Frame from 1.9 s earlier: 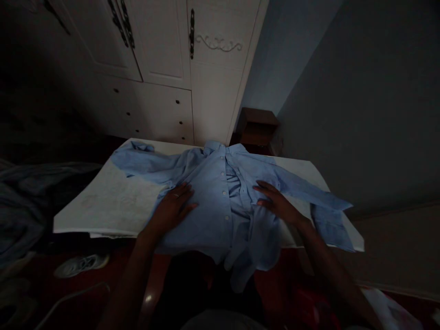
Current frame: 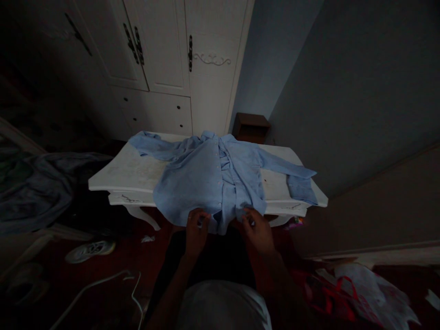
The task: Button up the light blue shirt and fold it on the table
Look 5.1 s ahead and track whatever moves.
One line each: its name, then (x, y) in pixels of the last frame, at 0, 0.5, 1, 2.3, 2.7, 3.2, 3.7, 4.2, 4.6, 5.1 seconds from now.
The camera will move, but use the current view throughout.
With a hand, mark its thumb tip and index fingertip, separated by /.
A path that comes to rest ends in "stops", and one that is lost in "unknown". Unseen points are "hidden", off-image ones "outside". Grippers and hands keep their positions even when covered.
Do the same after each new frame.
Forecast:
left hand: (207, 215)/(207, 217) (205, 226)/(201, 224) (219, 222)/(217, 218) (221, 221)/(224, 217) (220, 217)/(224, 215) (222, 220)/(225, 213) stops
right hand: (245, 216)/(243, 211) (237, 212)/(242, 210) (236, 214)/(239, 215) (233, 225)/(229, 223) (227, 218)/(224, 215) (227, 219)/(226, 213) stops

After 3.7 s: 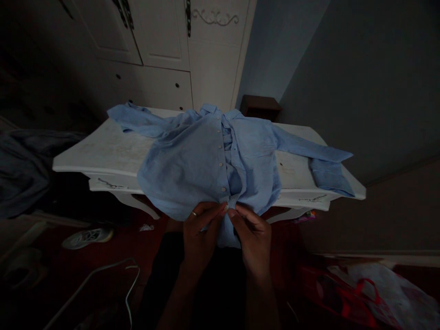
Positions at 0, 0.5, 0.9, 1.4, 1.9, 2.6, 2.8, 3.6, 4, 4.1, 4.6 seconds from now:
left hand: (222, 213)/(228, 205) (223, 211)/(229, 203) (222, 210)/(228, 204) (223, 210)/(229, 204) (222, 211)/(229, 203) (222, 211)/(228, 206) (223, 211)/(228, 206) (222, 210)/(228, 205) (220, 209)/(226, 202) (219, 210)/(223, 201) (214, 208)/(219, 203)
right hand: (231, 212)/(229, 205) (233, 214)/(229, 205) (233, 214)/(229, 207) (234, 213)/(231, 205) (232, 213)/(231, 204) (233, 213)/(233, 204) (234, 213)/(232, 204) (233, 213)/(231, 205) (230, 215)/(226, 204) (228, 218)/(220, 203) (230, 212)/(216, 199)

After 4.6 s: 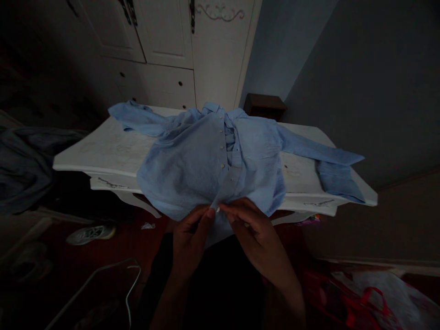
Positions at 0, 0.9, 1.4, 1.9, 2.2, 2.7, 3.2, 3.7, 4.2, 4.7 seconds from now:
light blue button-up shirt: (219, 159) (214, 161) (214, 162) (214, 162) (214, 162) (213, 162) stops
left hand: (215, 213)/(220, 207) (218, 212)/(226, 212) (222, 215)/(225, 212) (220, 211)/(225, 207) (221, 209)/(224, 205) (215, 207)/(222, 204) (213, 205)/(221, 204) (217, 205)/(221, 206) (212, 204)/(219, 204) (213, 212)/(219, 208)
right hand: (231, 218)/(216, 204) (226, 216)/(222, 209) (226, 219)/(214, 209) (224, 209)/(218, 203) (225, 205)/(218, 201) (221, 203)/(216, 199) (218, 201)/(215, 199) (217, 197)/(213, 196) (215, 197)/(213, 194) (225, 207)/(214, 203)

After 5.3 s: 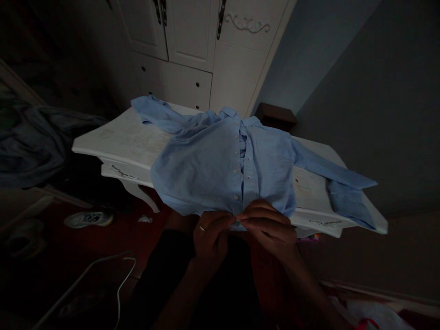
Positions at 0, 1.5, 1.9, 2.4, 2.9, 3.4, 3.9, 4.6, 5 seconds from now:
left hand: (226, 223)/(236, 222) (225, 219)/(229, 221) (223, 219)/(227, 223) (213, 228)/(211, 238) (177, 205)/(167, 198) (142, 203)/(136, 200) (159, 212)/(154, 206) (223, 204)/(222, 197) (222, 201)/(224, 203)
right hand: (246, 225)/(241, 224) (233, 222)/(228, 223) (235, 222)/(231, 227) unknown

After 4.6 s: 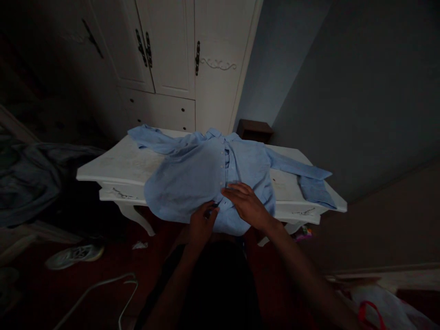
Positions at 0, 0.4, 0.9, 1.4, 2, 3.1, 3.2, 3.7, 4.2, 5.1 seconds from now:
left hand: (217, 208)/(215, 203) (215, 205)/(218, 206) (217, 204)/(217, 202) (220, 202)/(221, 205) (222, 202)/(221, 207) (219, 199)/(221, 194) (219, 198)/(222, 194) (220, 198)/(222, 195) (220, 194)/(219, 190) (222, 199)/(222, 194)
right hand: (234, 200)/(219, 194) (228, 204)/(228, 206) (227, 204)/(224, 206) (227, 205)/(225, 207) (229, 203)/(221, 203) (225, 193)/(220, 193) (225, 192)/(220, 193) (228, 192)/(221, 193) (225, 192)/(222, 193) (227, 195)/(223, 194)

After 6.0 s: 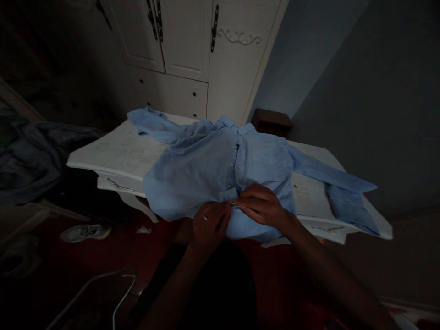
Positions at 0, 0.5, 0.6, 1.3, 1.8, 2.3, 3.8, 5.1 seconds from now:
left hand: (229, 211)/(233, 208) (226, 204)/(223, 203) (226, 203)/(221, 202) (229, 203)/(227, 203) (231, 211)/(233, 208) (229, 211)/(232, 210) (230, 209)/(231, 213) (224, 217)/(220, 216)
right hand: (240, 206)/(232, 204) (236, 205)/(230, 201) (235, 205)/(230, 202) (236, 203)/(233, 203) (239, 206)/(233, 203) (240, 205)/(232, 201) (240, 203)/(233, 202) (230, 221)/(228, 218)

